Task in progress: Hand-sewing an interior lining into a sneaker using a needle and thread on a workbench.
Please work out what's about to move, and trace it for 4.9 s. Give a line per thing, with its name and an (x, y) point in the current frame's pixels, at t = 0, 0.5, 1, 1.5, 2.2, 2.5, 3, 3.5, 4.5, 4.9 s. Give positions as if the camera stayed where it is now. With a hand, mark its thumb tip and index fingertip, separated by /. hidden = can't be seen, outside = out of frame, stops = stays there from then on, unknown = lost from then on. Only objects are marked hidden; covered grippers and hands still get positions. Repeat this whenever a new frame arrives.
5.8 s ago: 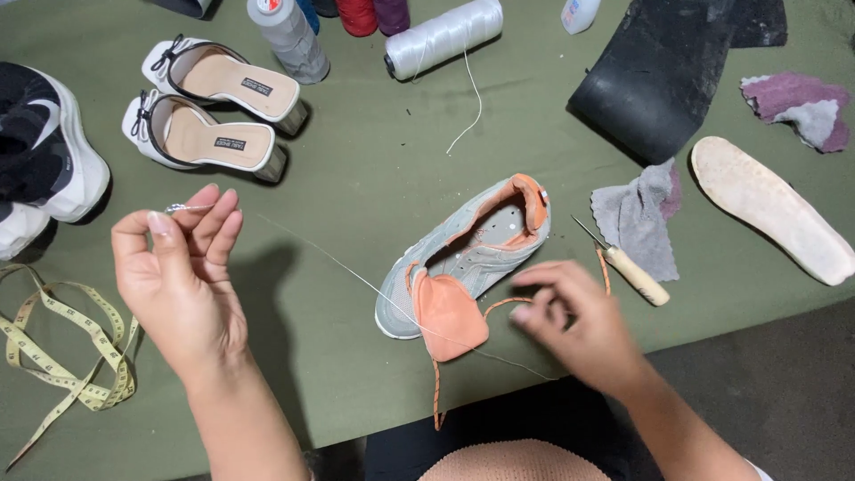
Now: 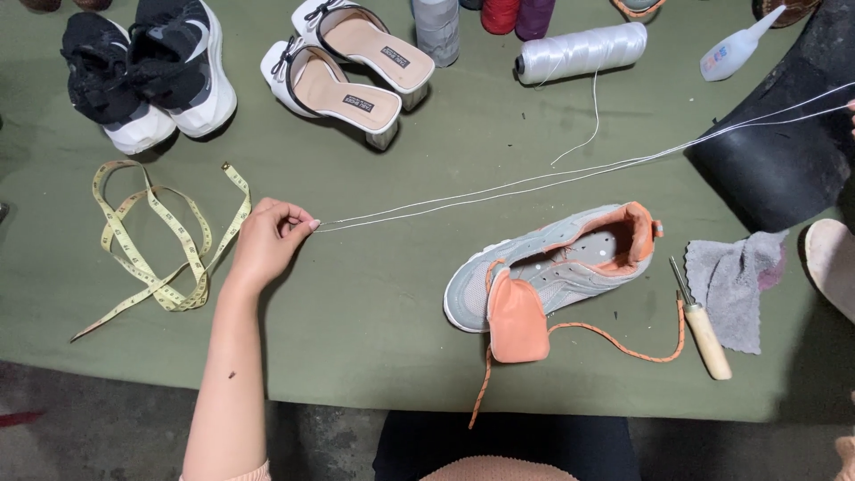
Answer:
long white thread: (561, 179) (513, 192) (456, 208) (469, 217) (480, 219) (471, 218) (446, 210) (441, 206) stops
left hand: (311, 228)/(308, 223) (293, 227)/(290, 227) (593, 280)/(574, 164) (552, 278)/(568, 281) (530, 297)/(524, 333) (521, 298)/(515, 332) (414, 240)/(420, 218) outside outside outside

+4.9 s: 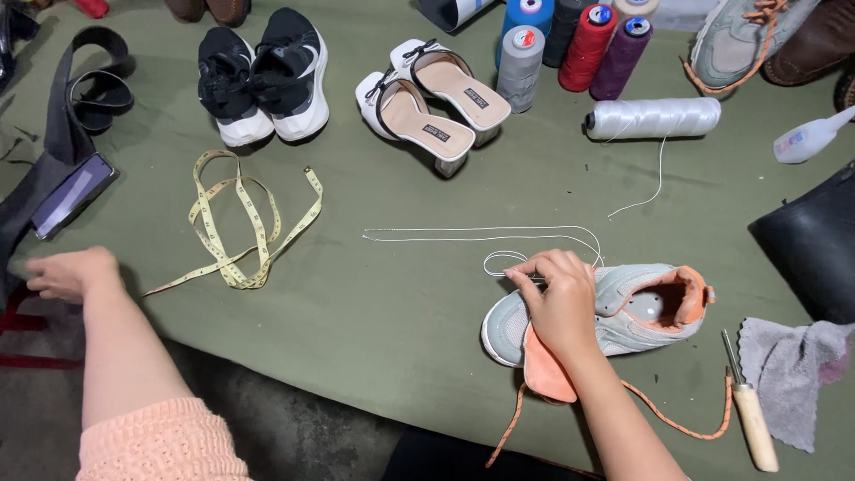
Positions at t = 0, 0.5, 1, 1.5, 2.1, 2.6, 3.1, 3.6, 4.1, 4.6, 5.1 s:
long white thread: (489, 234) (491, 233) (492, 234) (496, 235) (476, 239) (493, 237) (482, 242) (498, 240) (481, 242) (506, 236) (516, 234)
metal scissors: outside outside outside (138, 248) (161, 255) (154, 225) (430, 263) (476, 227) (470, 222) (473, 234) (453, 279)
left hand: (85, 264)/(44, 264) (31, 278)/(2, 269) (62, 269)/(37, 268) (140, 283)/(112, 263) (158, 267)/(141, 265) (140, 225)/(134, 234) (414, 254)/(422, 265) (474, 236)/(469, 214) (495, 256)/(500, 260) (472, 237)/(479, 236) (461, 224)/(468, 226)
right hand: (510, 272)/(517, 278) (509, 274)/(515, 278) (510, 275)/(517, 280) (514, 271)/(519, 276) (490, 247)/(496, 258) (448, 288)/(461, 290) (484, 232)/(484, 233) (507, 238)/(508, 238) (497, 239)/(498, 238) (473, 294)/(482, 297) (461, 325)/(475, 278)

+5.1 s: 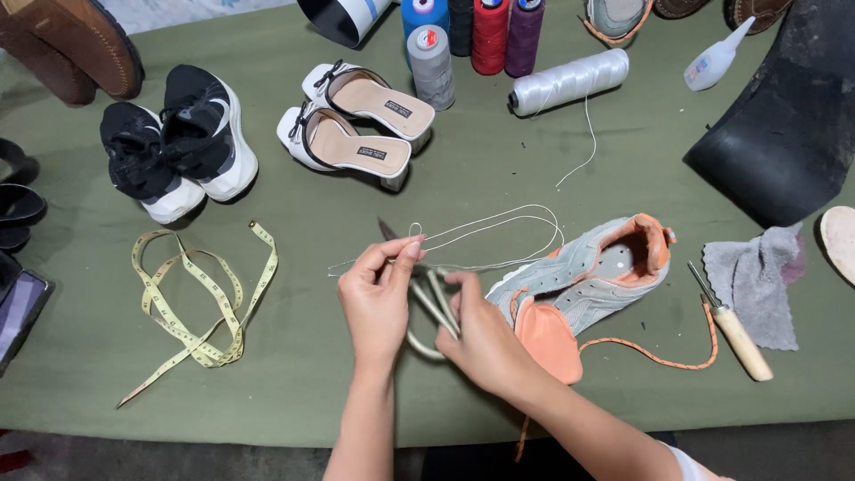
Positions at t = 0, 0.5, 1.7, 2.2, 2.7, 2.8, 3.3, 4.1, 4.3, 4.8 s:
metal scissors: (425, 294) (564, 437) (573, 350) (578, 345) (644, 317) (636, 333) (446, 325) (64, 299) (119, 302) (119, 302)
left hand: (414, 245)/(421, 243) (401, 236)/(408, 233) (517, 291)/(526, 291) (524, 293)/(540, 299) (439, 232)/(415, 209) (415, 235)/(372, 202) (439, 362)/(450, 324) (55, 307)/(67, 308) (57, 288)/(57, 293) (452, 290)/(450, 283)
right hand: (446, 336)/(447, 286) (616, 456)/outside (645, 376)/(558, 396) (645, 373)/(559, 390) (674, 342)/(606, 353) (632, 358)/(594, 364) (446, 370)/(454, 348) (489, 413)/(473, 380) (505, 419)/(487, 389) (633, 330)/(618, 309)

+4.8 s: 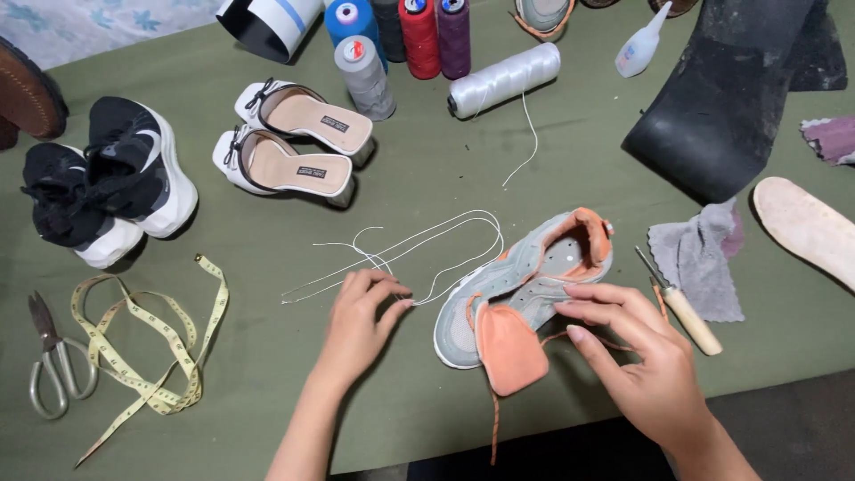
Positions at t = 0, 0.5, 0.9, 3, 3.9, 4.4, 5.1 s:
long white thread: (414, 247) (445, 231) (478, 228) hidden (681, 312) (641, 346) (620, 367)
left hand: (408, 302)/(407, 295) (418, 249)/(412, 263) (486, 195)/(469, 197) (445, 123)/(444, 59) (623, 366)/(631, 381) (600, 401)/(600, 408) (565, 346)/(553, 316)
right hand: (577, 328)/(561, 309) (647, 268)/(629, 261) (509, 230)/(483, 215) unknown

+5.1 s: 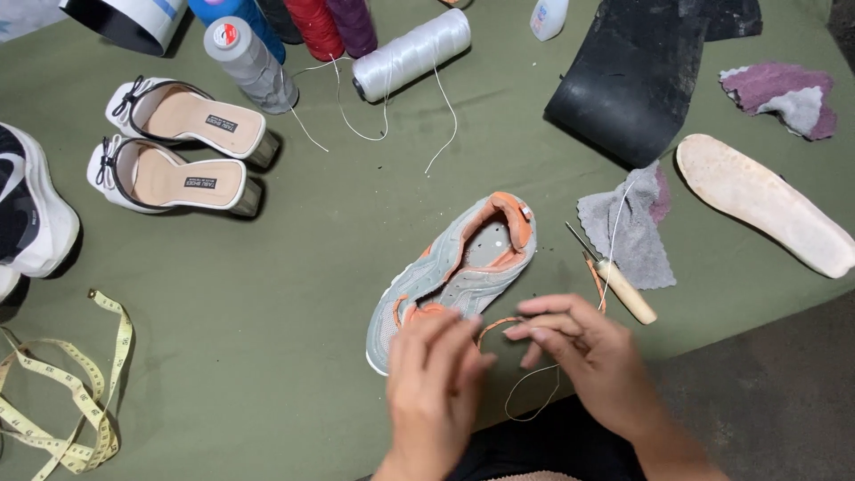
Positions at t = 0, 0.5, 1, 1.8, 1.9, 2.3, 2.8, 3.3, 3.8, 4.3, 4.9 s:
wooden-handled awl: (621, 286) (621, 286) (621, 286) (606, 267) (609, 271) (619, 281) (610, 270) (604, 301) (467, 348) (473, 346) (475, 344)
long white thread: (550, 363) (598, 321) (609, 316) (559, 370) (558, 369) (558, 364) (547, 386) (538, 390) (525, 461) stops
left hand: (491, 351)/(474, 321) (417, 251)/(425, 243) (430, 272)/(427, 249) (460, 326)/(464, 329) (461, 326)/(464, 329) (458, 326)/(461, 330) (426, 320)/(429, 317) (419, 317)/(422, 318) (416, 319)/(419, 320) (427, 323)/(429, 320) (431, 328)/(436, 330)
right hand: (539, 326)/(528, 308) (493, 287)/(487, 291) (506, 294)/(503, 297) (587, 263)/(592, 252) (592, 265)/(600, 253) (640, 252)/(655, 242) (613, 278)/(624, 254) (602, 303)/(583, 274) (481, 368)/(446, 326) (484, 361)/(452, 318) (484, 358)/(455, 315)

